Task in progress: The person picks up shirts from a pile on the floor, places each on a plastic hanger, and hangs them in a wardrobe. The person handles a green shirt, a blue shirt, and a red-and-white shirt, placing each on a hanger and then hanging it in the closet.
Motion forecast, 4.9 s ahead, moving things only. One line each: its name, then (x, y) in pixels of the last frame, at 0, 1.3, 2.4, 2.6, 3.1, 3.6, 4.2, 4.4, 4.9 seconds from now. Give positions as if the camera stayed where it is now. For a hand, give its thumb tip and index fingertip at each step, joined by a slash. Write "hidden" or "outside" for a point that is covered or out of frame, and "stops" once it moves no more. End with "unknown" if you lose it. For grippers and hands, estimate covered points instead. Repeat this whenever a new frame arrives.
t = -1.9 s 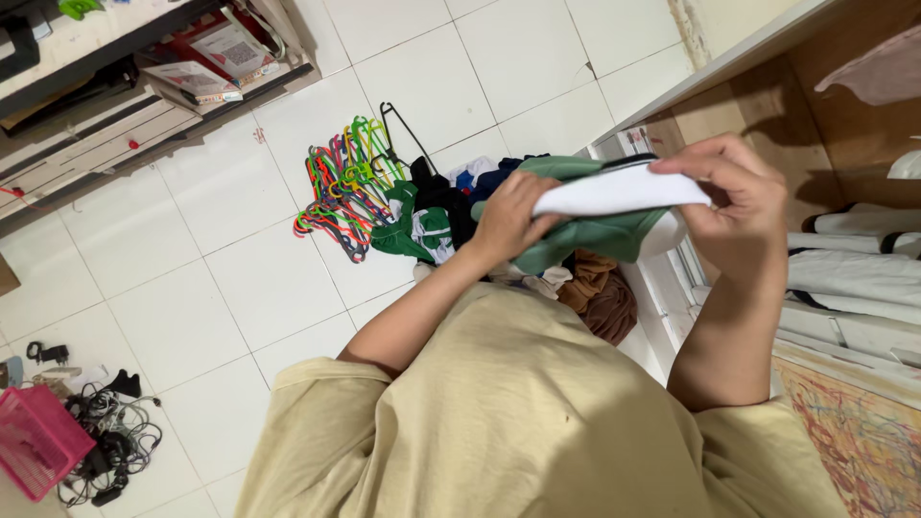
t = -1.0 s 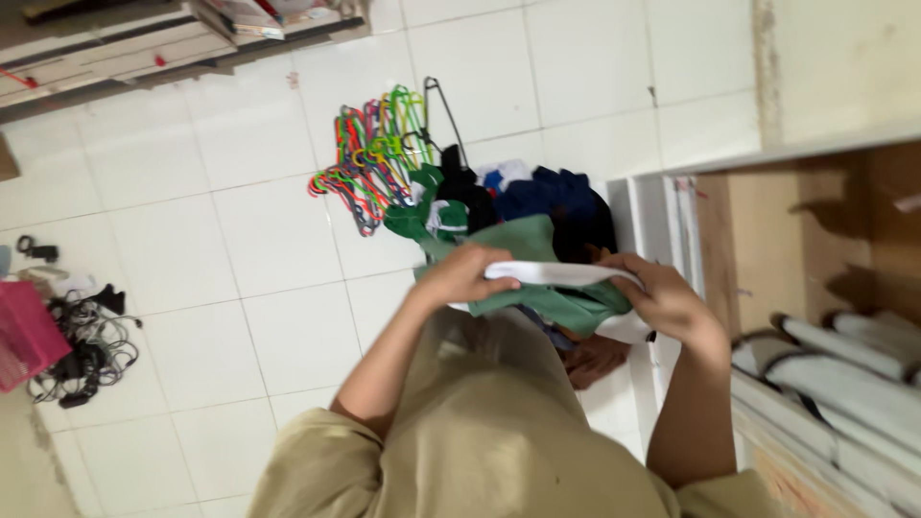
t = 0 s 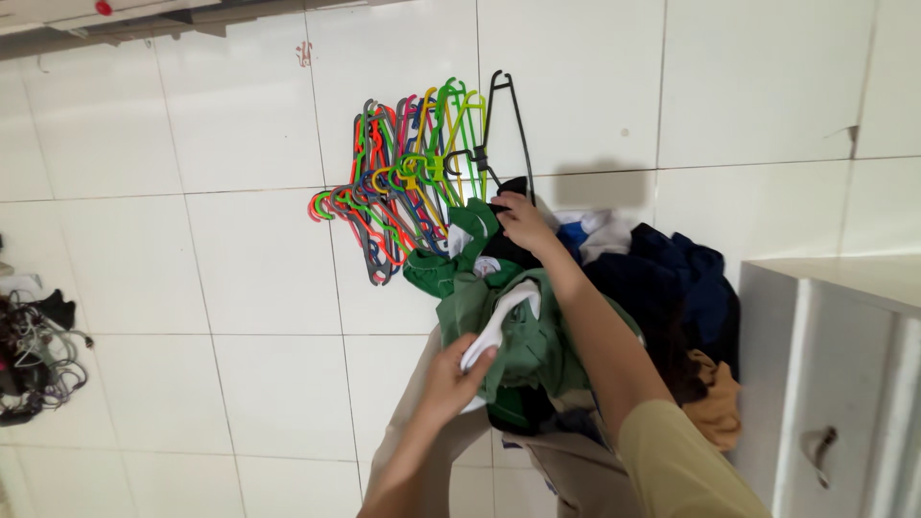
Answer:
green polo shirt with white collar: (518, 334) (499, 313) (472, 493) outside outside outside outside hidden hidden
black plastic hanger: (499, 147) (538, 138) outside outside hidden hidden hidden outside hidden
left hand: (492, 351)/(491, 353) (469, 362)/(461, 340) (428, 448)/(452, 405) outside/(439, 465) unknown
right hand: (498, 215)/(492, 201) (547, 168)/(548, 165) outside outside unknown

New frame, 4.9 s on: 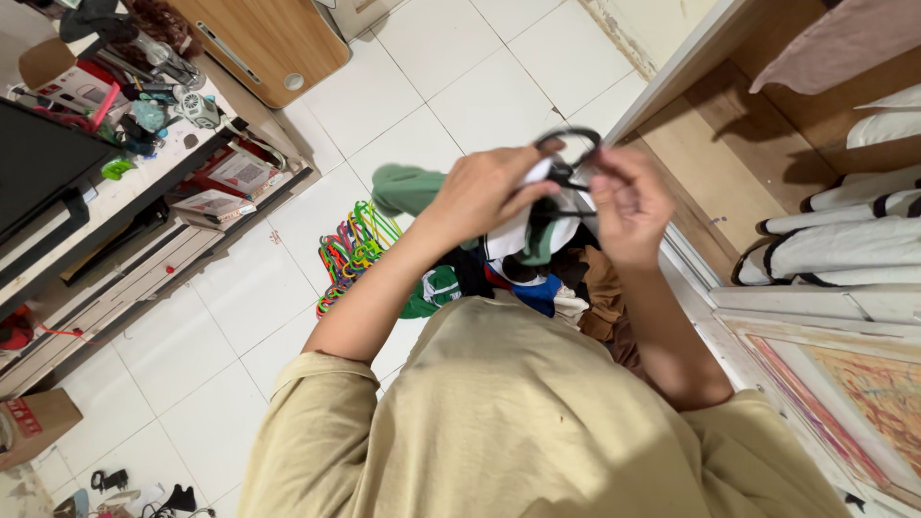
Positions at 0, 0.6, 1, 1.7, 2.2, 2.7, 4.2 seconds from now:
green polo shirt with white collar: (482, 209) (492, 238) (466, 238) (487, 221) (503, 194) (523, 132) (534, 227)
black plastic hanger: (564, 178) (533, 163) (530, 194) (464, 173) (475, 146) (496, 78) (491, 169)
left hand: (558, 191)/(562, 140) (521, 158)/(509, 136) (514, 186)/(509, 170) (465, 183)/(447, 174) (493, 154)/(468, 139) (516, 84)/(474, 66) (533, 198)/(520, 178)
right hand: (592, 180)/(601, 157) (573, 193)/(579, 193) (514, 214)/(516, 190) (573, 170)/(568, 157) (535, 214)/(526, 172) (535, 179)/(532, 174) (537, 184)/(550, 205)

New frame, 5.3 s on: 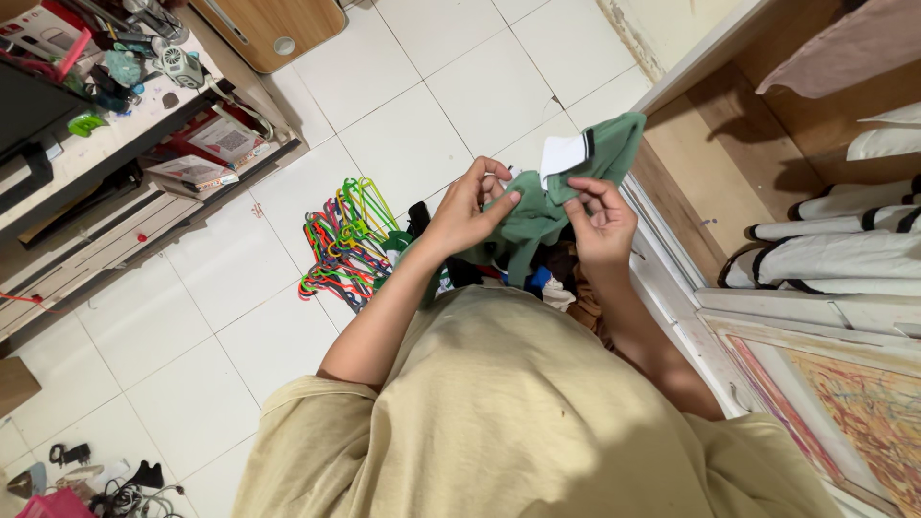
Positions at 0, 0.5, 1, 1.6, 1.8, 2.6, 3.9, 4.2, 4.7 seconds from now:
green polo shirt with white collar: (535, 209) (528, 215) (536, 208) (542, 201) (546, 197) (548, 209) (560, 185) stops
left hand: (517, 197)/(508, 180) (522, 196)/(504, 196) (537, 199)/(520, 198) (541, 197)/(522, 199) (544, 197)/(528, 199) (544, 192)/(542, 180) stops
right hand: (571, 201)/(574, 185) (557, 206)/(552, 197) (548, 199)/(560, 193) (554, 195)/(561, 186) (557, 195)/(564, 185) (563, 199)/(558, 190) (550, 197)/(562, 194) stops

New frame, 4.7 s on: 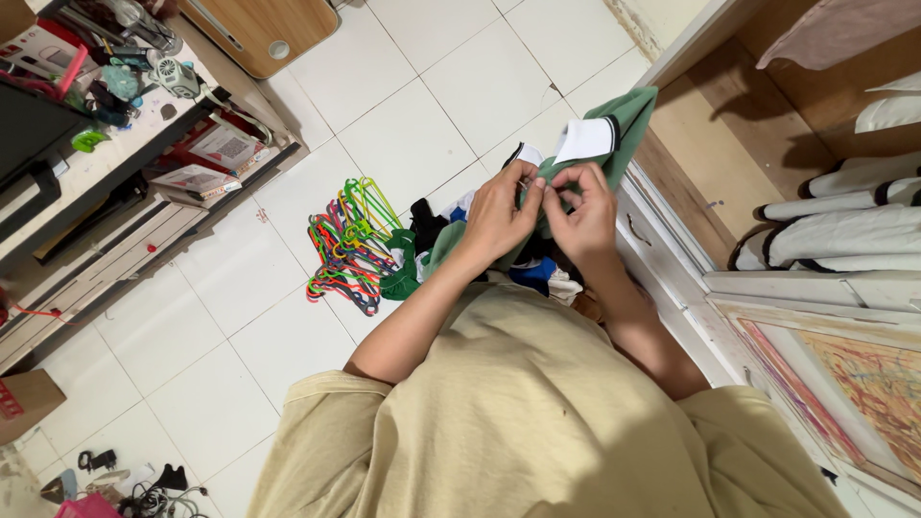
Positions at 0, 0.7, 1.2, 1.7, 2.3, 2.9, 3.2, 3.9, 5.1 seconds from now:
green polo shirt with white collar: (554, 170) (551, 180) (557, 167) (557, 172) (553, 189) (544, 230) (543, 219) (561, 185) (596, 182)
black plastic hanger: hidden hidden hidden hidden hidden (543, 167) (555, 133) (614, 119) (669, 62)
left hand: (539, 181)/(534, 177) (540, 186)/(537, 174) (540, 180)/(533, 176) (535, 186)/(533, 176) (542, 207)/(524, 164) (519, 238)/(525, 236) (507, 198)/(485, 183) (641, 134)/(649, 125) (598, 82)/(559, 22)
right hand: (545, 188)/(555, 182) (554, 190)/(557, 180) (545, 185)/(551, 181) (556, 184)/(556, 183) (621, 199)/(610, 195) (592, 195)/(572, 160) (613, 169)/(603, 135) (626, 161)/(618, 112) (708, 152)/(725, 130)

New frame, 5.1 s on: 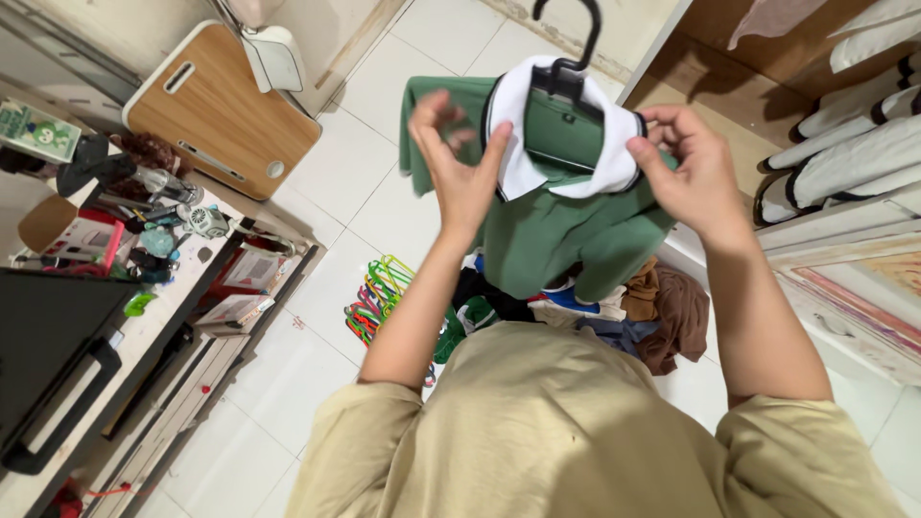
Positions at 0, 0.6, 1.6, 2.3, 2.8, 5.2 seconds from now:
green polo shirt with white collar: (550, 201) (595, 183) (660, 209) (660, 152) (670, 161) hidden
black plastic hanger: (564, 85) (633, 85) (718, 121) (748, 41) (770, 47) hidden
left hand: (506, 127)/(455, 96) (505, 111)/(475, 87) (683, 133)/(680, 55) (721, 34)/(674, 27) (593, 40)/(581, 28) outside
right hand: (631, 141)/(637, 118) (696, 142)/(703, 123) (737, 152)/(748, 104) (824, 126)/(820, 118) (865, 130)/(867, 116) unknown

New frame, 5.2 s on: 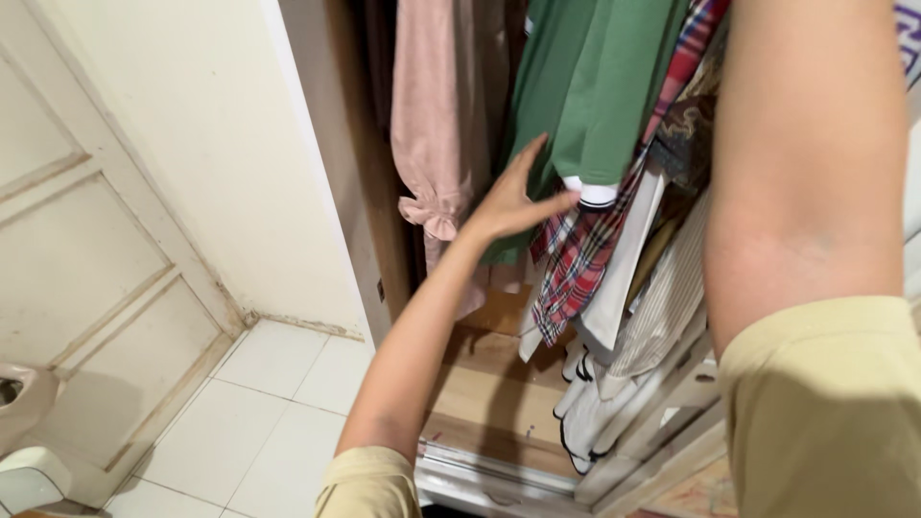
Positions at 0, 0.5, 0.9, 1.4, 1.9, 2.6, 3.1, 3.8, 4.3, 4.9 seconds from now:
green polo shirt with white collar: hidden (599, 37) (597, 5) outside outside (601, 2) (601, 2) hidden hidden hidden
left hand: (570, 200)/(539, 134) (559, 173)/(541, 145) (537, 147)/(533, 139) (559, 89)/(531, 75) (530, 83)/(528, 78) (579, 197)/(577, 167) (433, 415)/(434, 393) outside outside outside

